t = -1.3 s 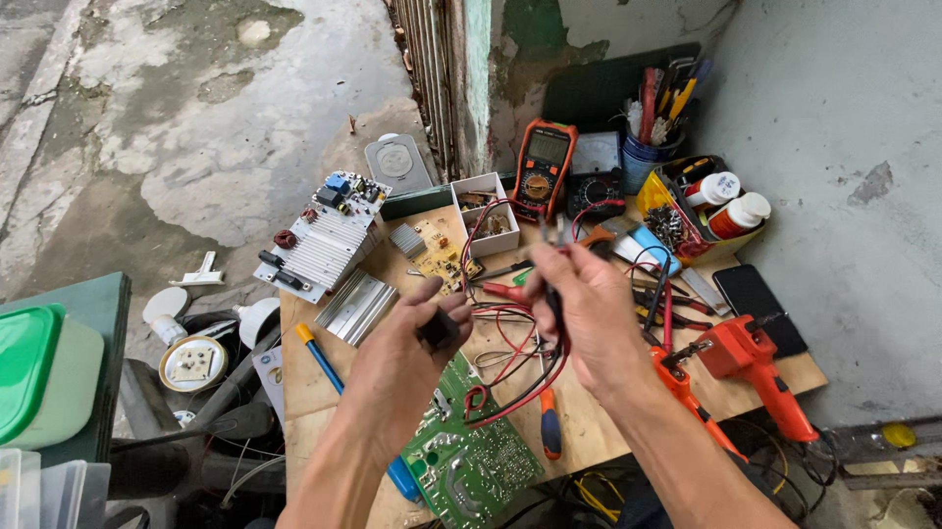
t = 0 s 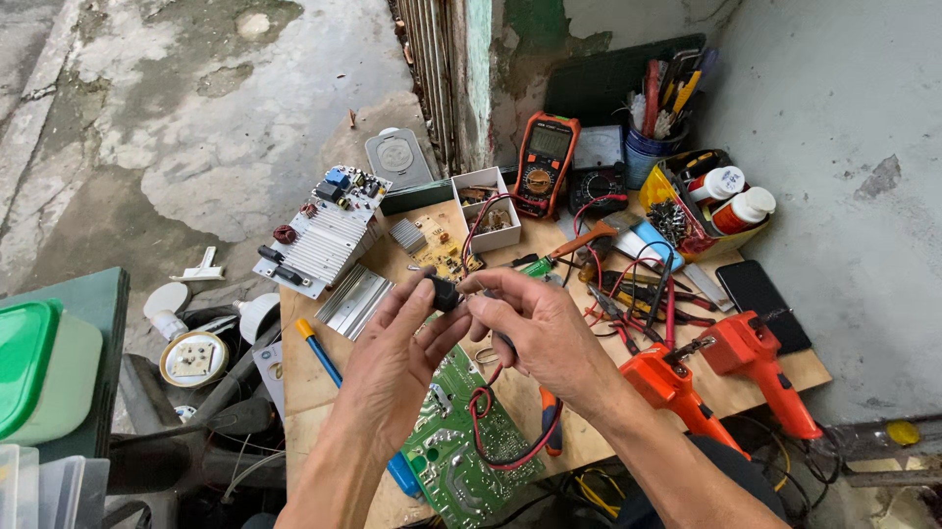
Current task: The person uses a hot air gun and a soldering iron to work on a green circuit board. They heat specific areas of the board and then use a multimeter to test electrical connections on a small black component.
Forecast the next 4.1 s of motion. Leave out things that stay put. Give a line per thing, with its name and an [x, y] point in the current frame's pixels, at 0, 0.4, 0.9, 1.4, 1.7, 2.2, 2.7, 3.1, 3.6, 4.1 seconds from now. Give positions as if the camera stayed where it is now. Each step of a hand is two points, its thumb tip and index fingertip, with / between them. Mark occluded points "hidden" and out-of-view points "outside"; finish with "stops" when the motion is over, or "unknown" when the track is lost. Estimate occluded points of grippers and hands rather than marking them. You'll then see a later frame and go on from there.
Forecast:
small black component: [445, 294] [444, 290] [446, 295] [447, 296] [446, 297] [443, 287] [427, 285] [425, 281] [421, 268] [419, 267]
pair of multimeter probes with red and black leads: [502, 335] [498, 332] [498, 333] [499, 333] [499, 334] [508, 330] [513, 329] [504, 337] [493, 334] [481, 341]
left hand: [426, 289]/[429, 274] [433, 290]/[436, 265] [435, 292]/[440, 268] [434, 294]/[441, 268] [435, 296]/[442, 269] [445, 301]/[436, 266] [431, 286]/[430, 286] stops
right hand: [476, 306]/[455, 292] [474, 304]/[457, 288] [467, 312]/[454, 297] [472, 309]/[455, 295] [472, 307]/[454, 296] [479, 297]/[464, 286] [488, 289]/[468, 279] [474, 296]/[476, 294] [470, 302]/[465, 293] [460, 304]/[459, 299]

